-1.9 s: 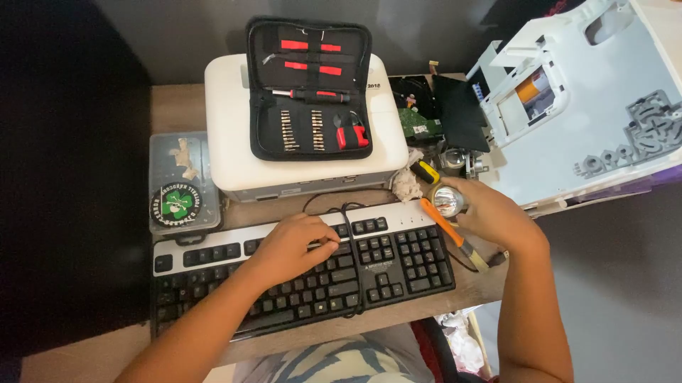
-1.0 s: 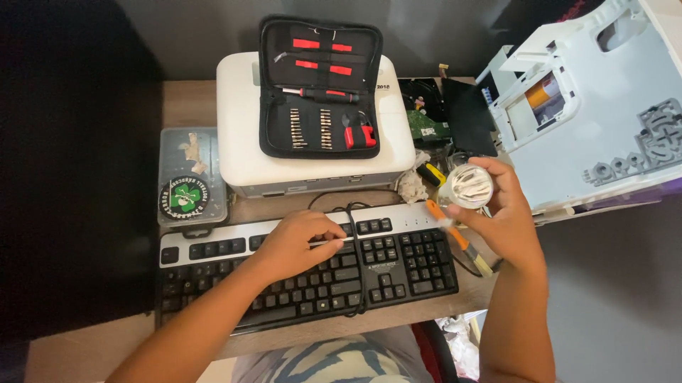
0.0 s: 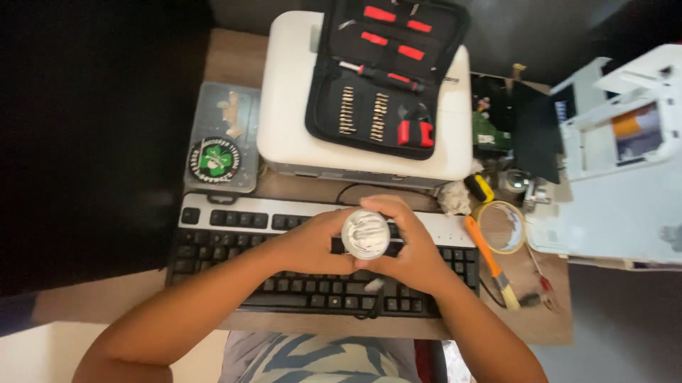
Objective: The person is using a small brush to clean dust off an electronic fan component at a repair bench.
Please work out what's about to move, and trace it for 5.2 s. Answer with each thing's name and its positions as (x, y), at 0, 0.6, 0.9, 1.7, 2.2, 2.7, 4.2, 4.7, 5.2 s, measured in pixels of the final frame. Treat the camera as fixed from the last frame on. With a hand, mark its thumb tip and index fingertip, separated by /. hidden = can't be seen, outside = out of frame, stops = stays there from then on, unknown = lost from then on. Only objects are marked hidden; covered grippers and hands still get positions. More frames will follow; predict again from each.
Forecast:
silver reflector lamp with wires: (365, 234) (359, 228) (336, 209) (309, 186) (317, 186) (360, 210) (363, 211) (360, 221) (402, 203)
left hand: (363, 260)/(376, 226) (369, 240)/(365, 231) (358, 225)/(358, 222) (337, 196)/(340, 199) (338, 202)/(348, 199) (370, 241)/(366, 208) (372, 242)/(369, 208) (383, 260)/(376, 200) (365, 271)/(370, 197)
right hand: (352, 262)/(364, 201) (357, 264)/(372, 200) (356, 252)/(368, 226) (414, 233)/(393, 216) (404, 234)/(389, 214) (371, 245)/(365, 217) (357, 245)/(358, 208) (357, 250)/(365, 216) (396, 228)/(388, 200)

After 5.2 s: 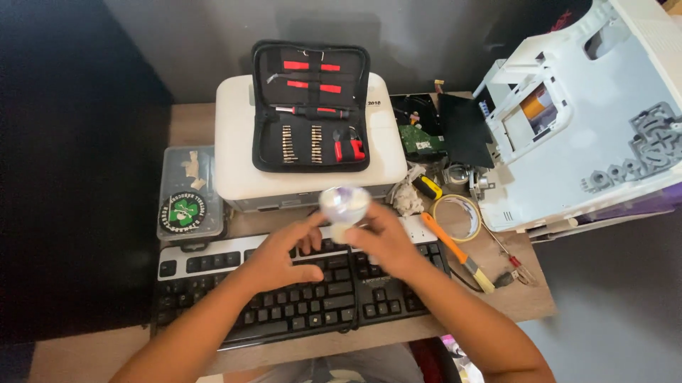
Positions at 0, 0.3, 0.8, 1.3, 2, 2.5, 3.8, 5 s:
silver reflector lamp with wires: (344, 207) (469, 183) (459, 210) (451, 207) stops
small metal-framed fan component with round black center: (482, 182) (482, 182) (482, 182) (482, 182) (481, 174) hidden (332, 235) (328, 231)
orange-handled brush: (456, 251) (456, 251) (456, 251) (456, 251) (456, 251) (456, 251) (456, 251) (398, 222)
left hand: (326, 277)/(321, 211) (331, 273)/(335, 224) (328, 255)/(334, 225) (331, 255)/(344, 232) (330, 259)/(343, 241) (327, 260)/(334, 244) (307, 222)/(327, 221) (302, 217)/(322, 222)
right hand: (337, 228)/(329, 207) (458, 210)/(461, 191) (452, 229)/(470, 224) (448, 221)/(463, 223) (465, 173)/(480, 164) (475, 180)/(482, 153) (444, 225)/(436, 218) (373, 222)/(369, 213)

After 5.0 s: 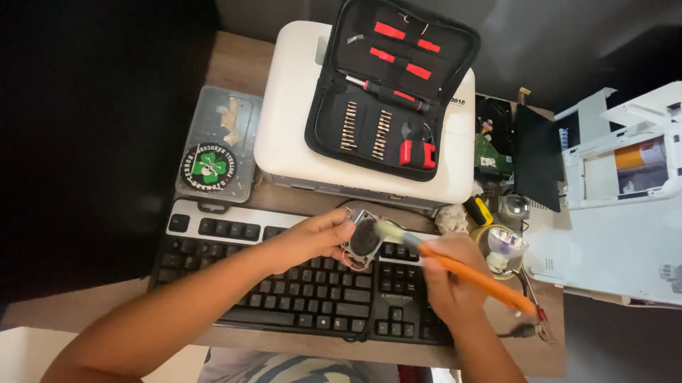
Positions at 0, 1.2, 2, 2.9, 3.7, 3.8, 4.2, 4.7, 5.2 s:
small metal-framed fan component with round black center: (363, 237) (352, 245) (352, 250) (353, 245) (354, 241) (354, 241) (355, 240) (359, 239) (363, 231)
orange-handled brush: (460, 269) (427, 298) (428, 281) (423, 291) (437, 264) (441, 258) (448, 264) (454, 254) (445, 269)
left hand: (352, 229)/(366, 233) (350, 217)/(372, 234) (351, 221)/(369, 231) (351, 220)/(370, 236) (352, 221)/(367, 225) (352, 229)/(366, 224) (347, 240)/(366, 222) (347, 254)/(367, 221) (351, 247)/(364, 216)
right hand: (431, 259)/(427, 246) (405, 301)/(407, 292) (405, 266)/(408, 287) (405, 279)/(404, 275) (417, 255)/(433, 244) (421, 253)/(425, 229) (405, 254)/(408, 234) (411, 248)/(408, 230) (410, 264)/(402, 244)

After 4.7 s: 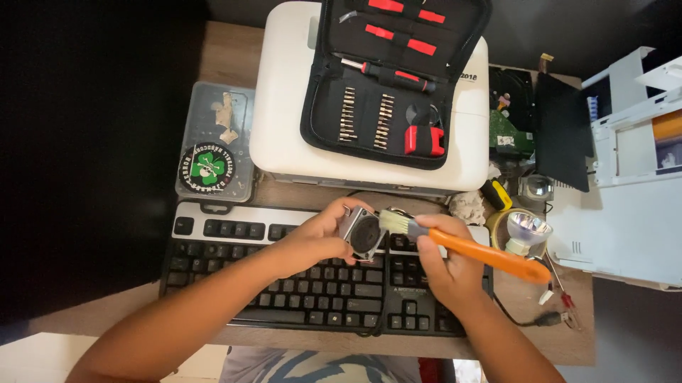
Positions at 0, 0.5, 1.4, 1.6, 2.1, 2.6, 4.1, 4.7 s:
orange-handled brush: (466, 247) (455, 264) (437, 263) (468, 247) (455, 262) (439, 256) (447, 236) (461, 234)
right hand: (419, 241)/(415, 223) (417, 259)/(409, 238) (402, 253)/(393, 240) (423, 237)/(414, 221) (412, 245)/(406, 227) (405, 244)/(400, 228) (417, 233)/(405, 226) (424, 229)/(413, 218)

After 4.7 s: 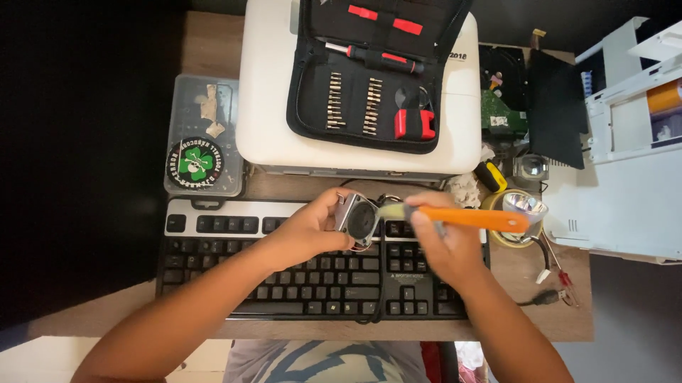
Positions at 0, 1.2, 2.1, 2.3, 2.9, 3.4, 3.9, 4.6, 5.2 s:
orange-handled brush: (454, 217) (441, 244) (427, 240) (458, 211) (459, 225) (474, 222) (465, 230) (440, 257) (449, 253)
left hand: (349, 242)/(360, 202) (348, 243)/(364, 201) (348, 242)/(362, 199) (348, 242)/(361, 200) (346, 241)/(362, 197) (358, 242)/(357, 200) (363, 252)/(362, 211) stops
right hand: (416, 214)/(406, 203) (398, 238)/(388, 228) (390, 240)/(380, 227) (417, 212)/(408, 199) (413, 221)/(403, 208) (424, 220)/(430, 200) (409, 221)/(411, 206) (387, 243)/(388, 226) (397, 242)/(397, 224)

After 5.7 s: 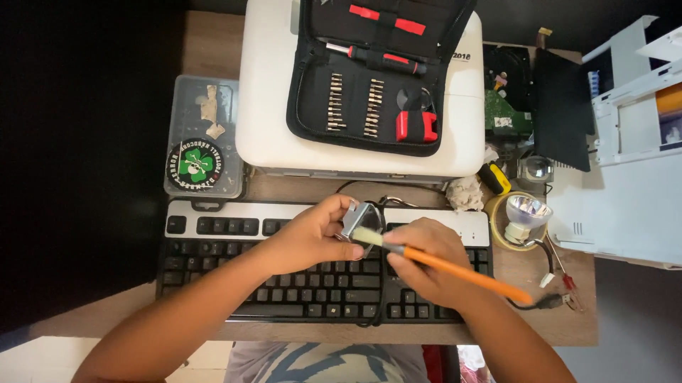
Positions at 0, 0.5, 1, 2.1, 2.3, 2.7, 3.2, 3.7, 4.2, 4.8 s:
small metal-framed fan component with round black center: (361, 226) (360, 226) (361, 225) (361, 225) (361, 225) (361, 227) (360, 221) (354, 211) (355, 209) (357, 224)
orange-handled brush: (443, 266) (449, 232) (440, 256) (442, 244) (443, 242) (447, 232) (448, 237) (452, 240) (459, 246) (445, 262)
left hand: (363, 254)/(363, 213) (362, 253)/(360, 213) (363, 254)/(363, 215) (361, 254)/(360, 213) (361, 253)/(361, 214) (362, 252)/(362, 216) (358, 243)/(360, 205) (350, 232)/(349, 192) (354, 236)/(349, 194) (359, 249)/(359, 208)
right hand: (392, 248)/(391, 232) (401, 227)/(400, 210) (387, 250)/(383, 233) (393, 236)/(392, 218) (394, 234)/(394, 217) (400, 222)/(400, 206) (403, 220)/(404, 206) (403, 227)/(401, 214) (404, 246)/(397, 231) (399, 248)/(400, 236)

